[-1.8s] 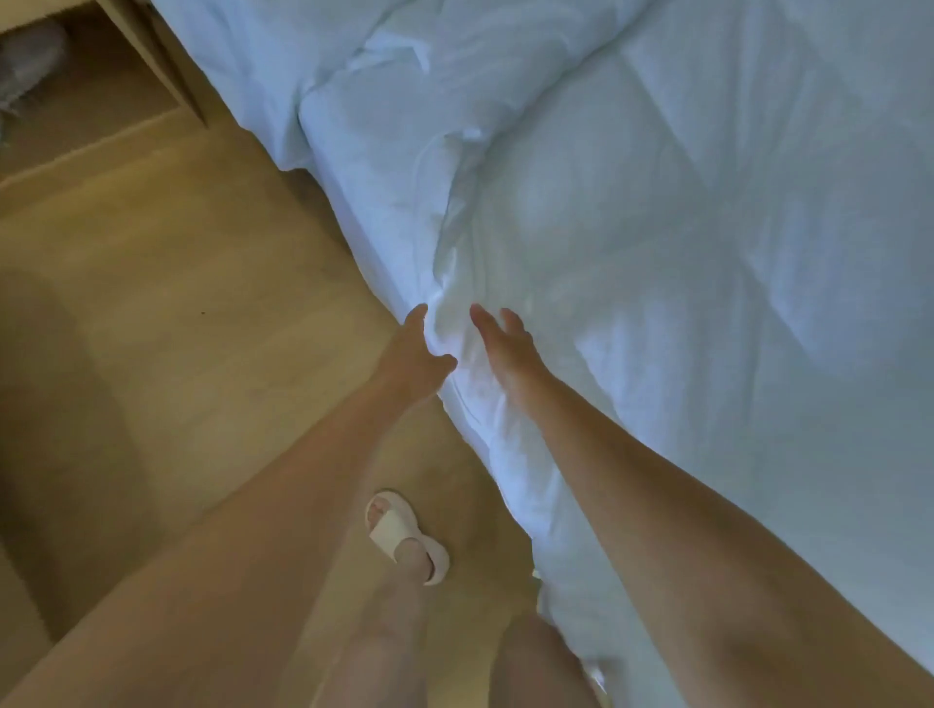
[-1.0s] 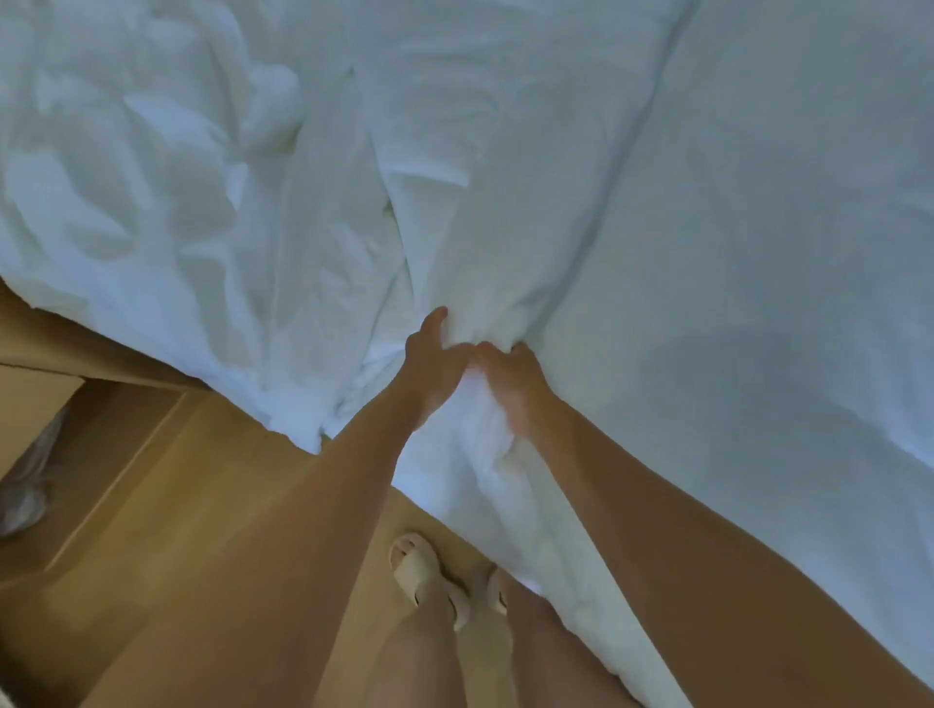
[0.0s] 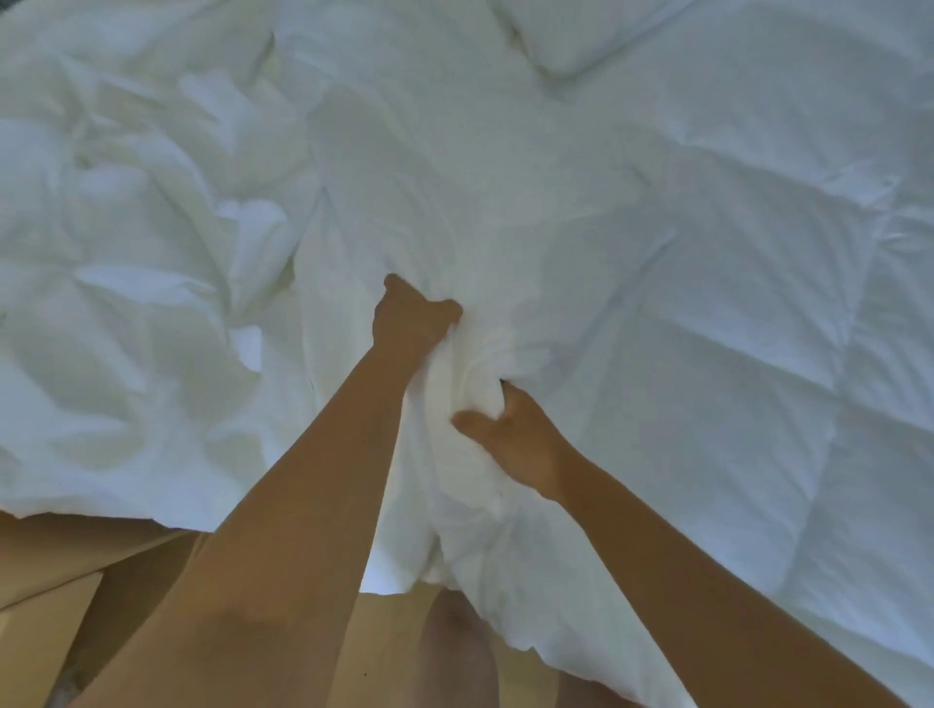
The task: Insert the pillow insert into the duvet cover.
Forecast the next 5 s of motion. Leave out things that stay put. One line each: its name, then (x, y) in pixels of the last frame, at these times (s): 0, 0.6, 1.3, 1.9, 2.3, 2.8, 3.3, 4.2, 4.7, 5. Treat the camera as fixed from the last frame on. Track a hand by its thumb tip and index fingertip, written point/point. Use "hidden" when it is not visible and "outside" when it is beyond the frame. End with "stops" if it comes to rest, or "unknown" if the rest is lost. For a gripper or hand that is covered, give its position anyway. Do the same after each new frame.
white quilted duvet insert: (657, 263) (628, 272) outside outside outside (865, 419) (850, 445) (779, 428) outside outside
white duvet cover: (153, 285) (153, 285) (153, 285) (153, 285) (153, 285) (153, 285) (153, 285) (296, 340) (274, 324) (230, 322)
left hand: (466, 294)/(411, 290) (434, 374)/(416, 365) outside outside (758, 455)/(789, 464) (528, 464)/(499, 457) (491, 449)/(482, 463) (505, 412)/(495, 421) (443, 449)/(444, 472) (404, 517)/(401, 553)
right hand: (446, 414)/(449, 390) (548, 321)/(586, 303) outside outside (783, 591)/(765, 529) (534, 562)/(509, 512) (553, 493)/(549, 473) (532, 457)/(530, 441) (459, 390)/(463, 370) (432, 369)/(449, 358)

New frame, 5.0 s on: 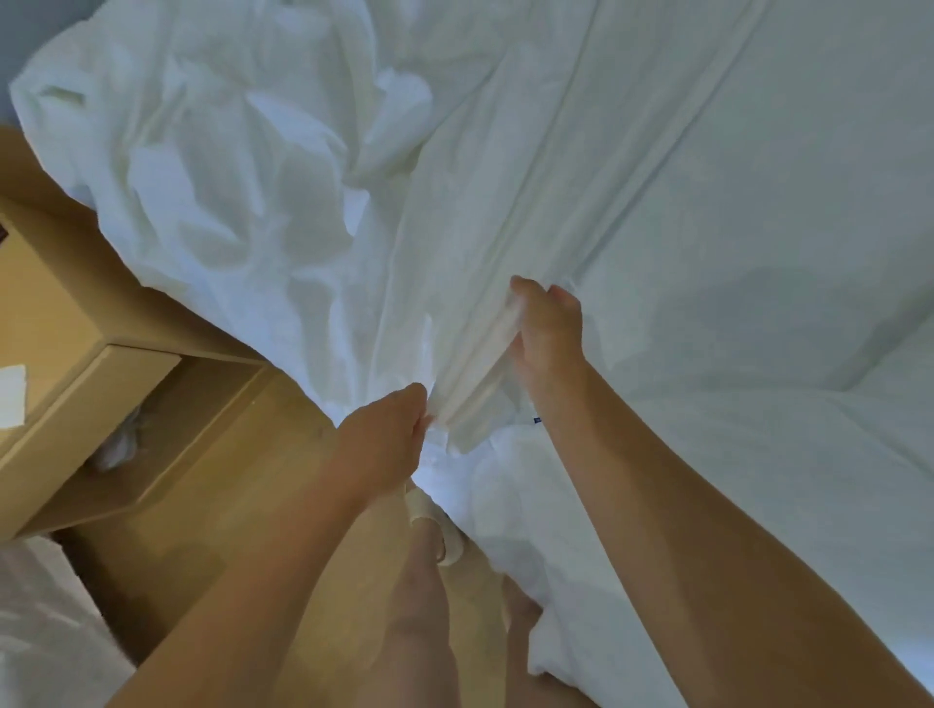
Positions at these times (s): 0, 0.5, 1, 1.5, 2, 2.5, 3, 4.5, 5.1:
white duvet cover: (350, 190) (220, 11) outside outside outside outside outside outside outside
left hand: (423, 400)/(407, 422) (491, 295)/(473, 267) outside (430, 170)/(423, 196) (462, 208)/(441, 213) outside/(415, 118) outside (395, 219)/(397, 245) (287, 76)/(323, 228)
right hand: (504, 284)/(525, 285) (451, 252)/(437, 244) (271, 100)/(295, 142) (350, 172)/(366, 180) (399, 266)/(395, 246) (422, 94)/(387, 108) (325, 222)/(375, 188) (240, 235)/(281, 253) (353, 126)/(251, 132)

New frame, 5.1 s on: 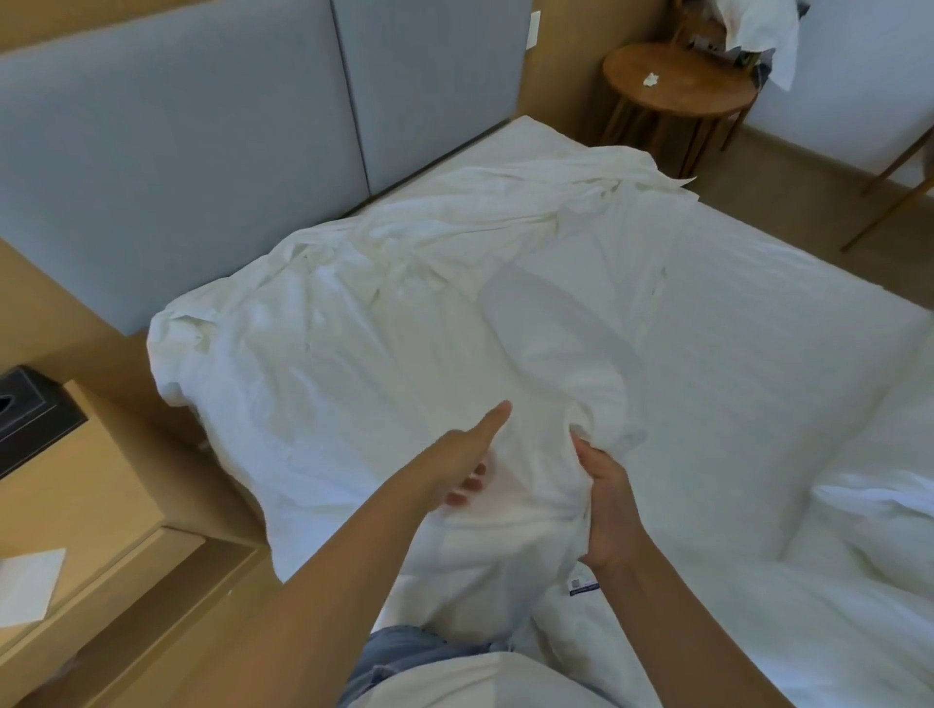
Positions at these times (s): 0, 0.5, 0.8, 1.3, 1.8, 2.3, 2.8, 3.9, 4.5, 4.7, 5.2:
white duvet cover: (423, 350) (420, 343) (425, 344) (428, 355) (416, 344) (416, 346) (418, 337) (420, 311) (432, 320) (437, 322) (445, 316)
left hand: (512, 400)/(501, 462) (615, 391)/(615, 430) (569, 409)/(542, 432) (493, 410)/(482, 466) (539, 359)/(530, 383) (459, 407)/(436, 426) (414, 359)/(410, 407) (486, 328)/(455, 342) (436, 343)/(454, 400) (442, 347)/(431, 364) (453, 339)/(447, 397)
right hand: (556, 430)/(514, 431) (510, 456)/(501, 442) (500, 492)/(481, 451) (520, 460)/(500, 454) (461, 457)/(444, 446) (442, 460)/(429, 460) (439, 422)/(427, 413) (430, 405)/(419, 390) (447, 365)/(413, 385) (442, 389)/(422, 389) (467, 376)/(466, 361)

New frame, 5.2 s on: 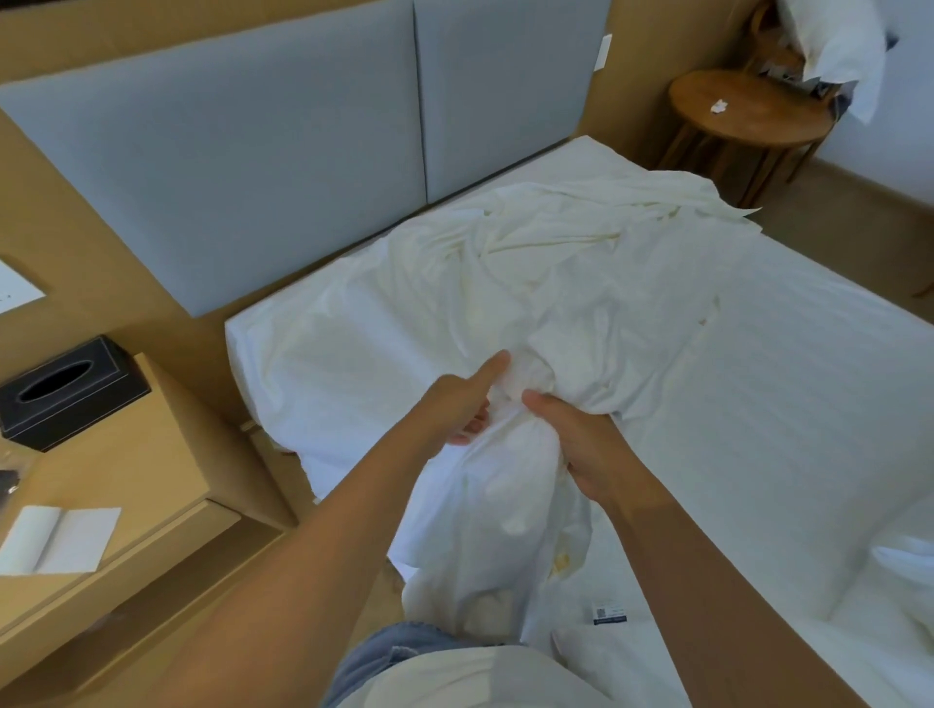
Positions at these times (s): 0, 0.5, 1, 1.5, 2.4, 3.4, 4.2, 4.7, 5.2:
white duvet cover: (504, 328) (503, 325) (505, 330) (513, 329) (517, 315) (521, 351) (528, 351) (526, 353) (542, 345)
left hand: (510, 351)/(497, 408) (543, 331)/(539, 350) (489, 401)/(494, 403) (519, 359)/(500, 411) (576, 347)/(551, 357) (516, 399)/(504, 445) (523, 322)/(509, 351) (484, 347)/(483, 361) (494, 339)/(501, 379)
right hand: (521, 389)/(520, 374) (479, 424)/(474, 407) (473, 435)/(468, 421) (512, 401)/(510, 391) (498, 437)/(485, 419) (498, 454)/(480, 442) (506, 439)/(504, 421) (500, 451)/(490, 434) (541, 394)/(514, 383)

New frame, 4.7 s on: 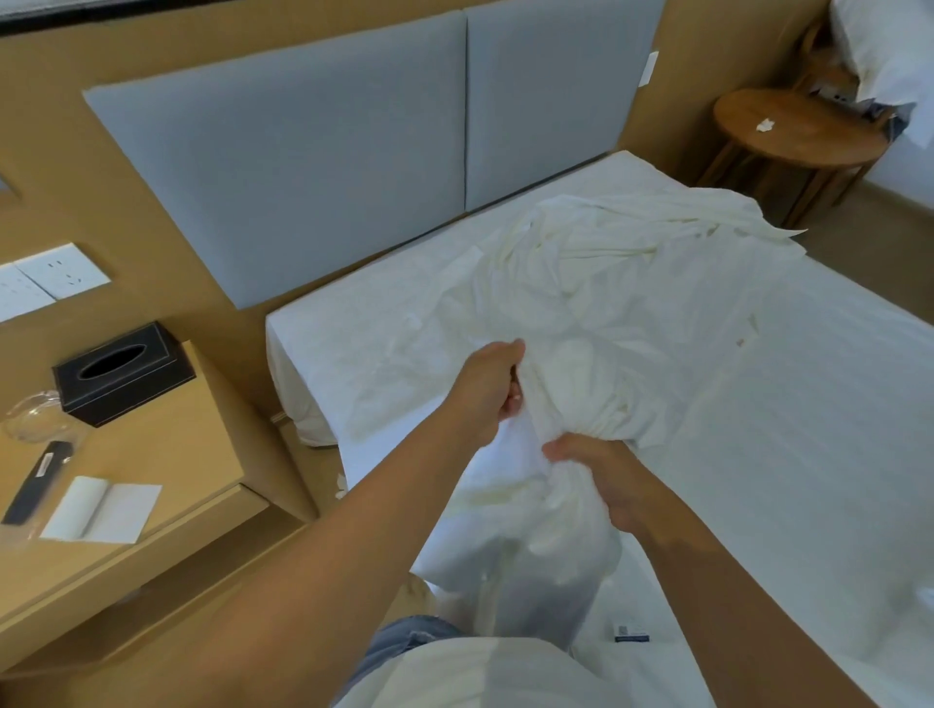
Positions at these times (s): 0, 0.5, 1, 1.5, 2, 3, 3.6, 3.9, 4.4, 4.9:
white duvet cover: (569, 358) (585, 351) (591, 369) (584, 352) (577, 349) (583, 351) (594, 330) (585, 347) (602, 360) (598, 347)
left hand: (526, 350)/(525, 363) (536, 343)/(541, 382) (604, 346)/(585, 352) (545, 431)/(521, 442) (558, 384)/(539, 416) (536, 348)/(527, 410) (608, 351)/(594, 362) (561, 374)/(535, 408) (611, 342)/(574, 350) (564, 393)/(537, 405)
right hand: (539, 452)/(529, 435) (583, 399)/(554, 387) (497, 469)/(493, 461) (548, 431)/(524, 427) (533, 453)/(518, 431) (531, 443)/(523, 427) (533, 458)/(514, 436) (545, 427)/(532, 403) (516, 488)/(501, 478) (554, 457)/(535, 431)

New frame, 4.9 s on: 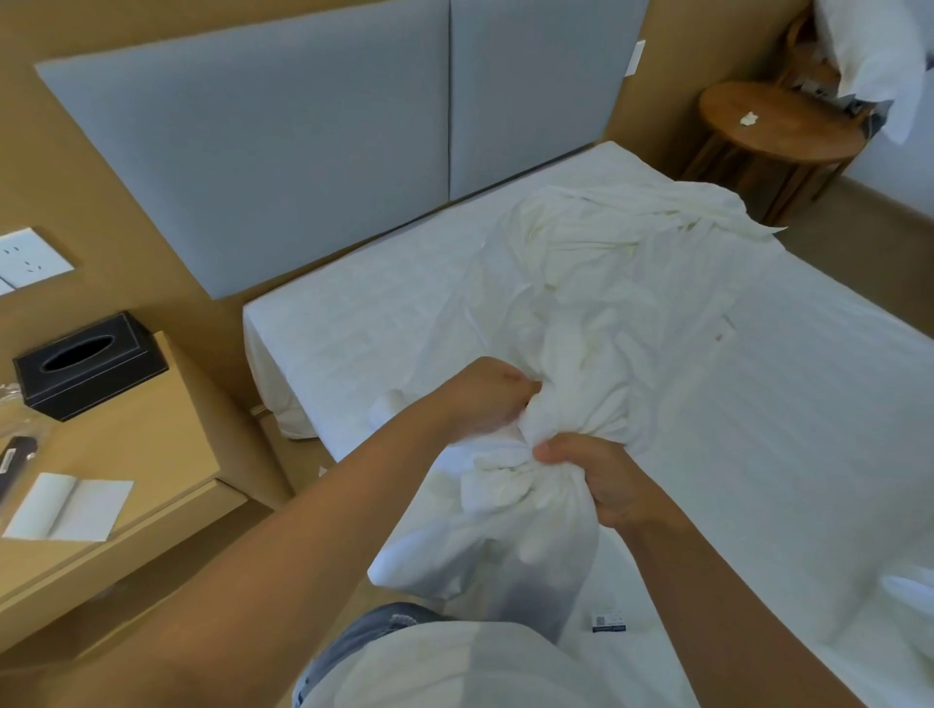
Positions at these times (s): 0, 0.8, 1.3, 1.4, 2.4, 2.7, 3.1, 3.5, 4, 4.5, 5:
white quilted duvet insert: (893, 650) (893, 650) (893, 650) (893, 650) (893, 650) (893, 650) (893, 650) (893, 650) (893, 650) outside outside
white duvet cover: (576, 343) (585, 340) (568, 351) (566, 351) (552, 361) (555, 364) (550, 339) (594, 354) (593, 392) (568, 447) (555, 468)
left hand: (543, 390)/(515, 402) (555, 361)/(563, 379) (545, 391)/(521, 435) (525, 407)/(525, 424) (482, 478)/(487, 474) (460, 449)/(452, 456) (551, 427)/(521, 479) (608, 515)/(558, 532) (569, 559)/(554, 527) (506, 572)/(492, 547) (497, 556)/(492, 535)
right hand: (531, 456)/(513, 429) (524, 484)/(500, 453) (536, 464)/(509, 439) (530, 478)/(502, 452) (596, 515)/(549, 488) (559, 484)/(525, 468) (528, 479)/(512, 469) unknown

